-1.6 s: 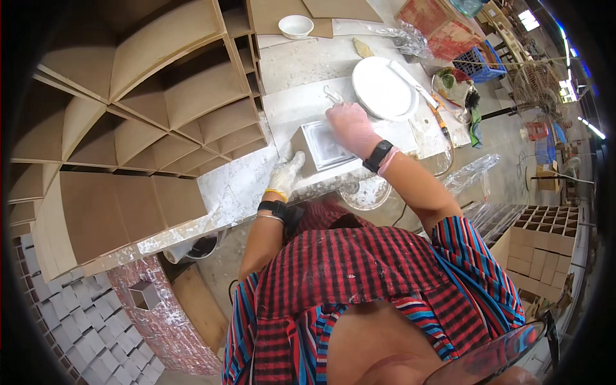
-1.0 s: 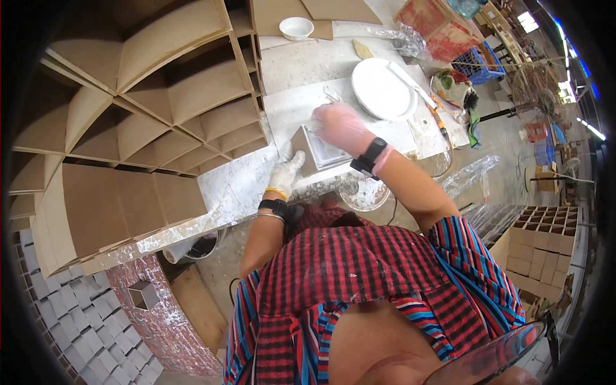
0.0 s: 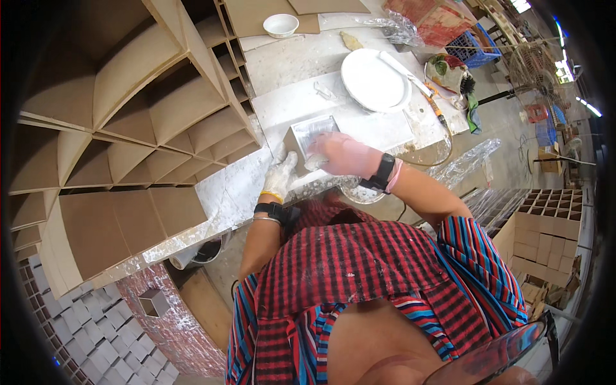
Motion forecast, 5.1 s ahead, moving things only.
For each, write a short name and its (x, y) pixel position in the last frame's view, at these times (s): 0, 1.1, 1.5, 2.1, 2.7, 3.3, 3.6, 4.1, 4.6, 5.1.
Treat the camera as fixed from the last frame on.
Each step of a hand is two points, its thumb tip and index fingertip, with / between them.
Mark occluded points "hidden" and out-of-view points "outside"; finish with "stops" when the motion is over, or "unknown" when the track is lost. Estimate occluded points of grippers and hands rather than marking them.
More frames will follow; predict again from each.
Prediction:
white paint-soaked rag: (316, 160) hidden hidden (335, 133) (321, 122) (323, 147) (325, 158) (372, 121) (325, 112) (339, 138)
left hand: (297, 151)/(291, 140) (302, 150)/(292, 141) (303, 148)/(296, 141) (301, 149)/(293, 141) (295, 151)/(292, 141) (294, 153)/(295, 145) (292, 153)/(294, 144) (307, 139)/(304, 125) (327, 164)/(316, 130) (323, 166)/(301, 129)
right hand: (326, 159)/(315, 150) (358, 138)/(352, 132) (357, 139)/(353, 134) (345, 141)/(336, 123) (330, 134)/(318, 116) (334, 151)/(315, 144) (336, 157)/(318, 153) (379, 120)/(373, 103) (326, 112)/(325, 94) (347, 144)/(342, 123)

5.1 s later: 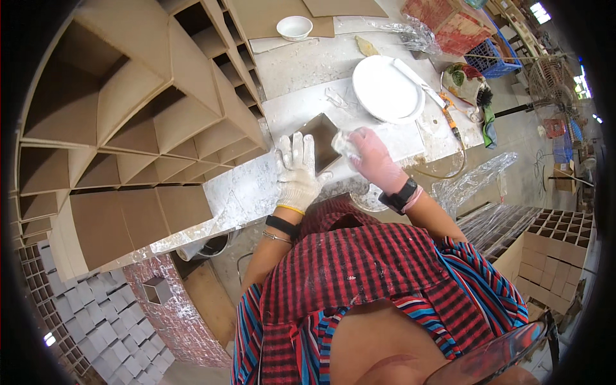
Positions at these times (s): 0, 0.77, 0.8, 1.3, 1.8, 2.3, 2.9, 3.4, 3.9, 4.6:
small open wooden box: (318, 144) (320, 144) (323, 143) (321, 150) (323, 146) (322, 146) (319, 141) (318, 142) (323, 143) (299, 155)
white paint-soaked rag: (345, 146) (302, 154) (300, 148) (293, 132) (318, 116) (306, 123) (310, 162) (332, 162) (362, 120) (327, 151)
left hand: (328, 174)/(306, 136) (326, 174)/(299, 147) (327, 173)/(302, 147) (325, 159)/(295, 141) (323, 161)/(295, 144) (320, 161)/(291, 144) (300, 140)/(291, 136) (297, 141)/(285, 140) (322, 140)/(314, 118) (287, 145)/(300, 139)
right hand: (352, 153)/(348, 131) (318, 159)/(308, 150) (317, 154)/(306, 145) (303, 130)/(291, 123) (322, 113)/(311, 107) (318, 118)/(306, 114) (327, 167)/(315, 158) (341, 166)/(329, 154) (365, 121)/(366, 104) (332, 159)/(327, 140)

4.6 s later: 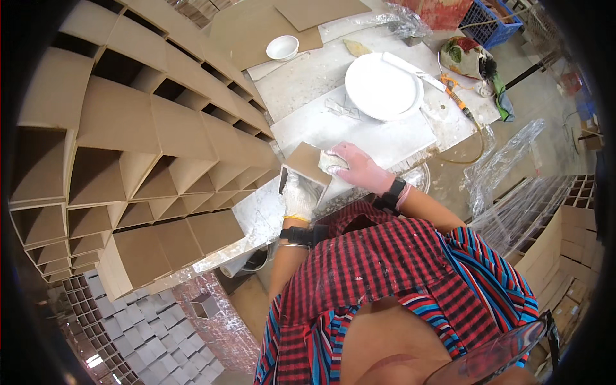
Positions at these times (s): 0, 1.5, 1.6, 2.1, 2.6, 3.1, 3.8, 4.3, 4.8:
small open wooden box: (308, 170) (320, 167) (334, 168) (345, 167) (346, 169) (334, 159) (326, 142) (328, 142) (320, 152)
white paint-soaked rag: (331, 163) (324, 175) (332, 137) (332, 130) (350, 110) (371, 98) (315, 168) (333, 171) (365, 149)
left hand: (294, 164)/(306, 156) (292, 152)/(326, 144) (305, 150)/(338, 143) (325, 146)/(349, 143) (331, 156)/(346, 152) (306, 155)/(321, 141) (304, 146)/(321, 138) (300, 145)/(324, 134) (282, 145)/(312, 125)
right hand: (337, 170)/(330, 152) (338, 183)/(316, 177) (343, 147)/(325, 136) (338, 142)/(319, 129) (360, 120)/(344, 94) (384, 103)/(374, 72) (325, 177)/(311, 159) (343, 177)/(329, 162) (373, 160)/(362, 146)

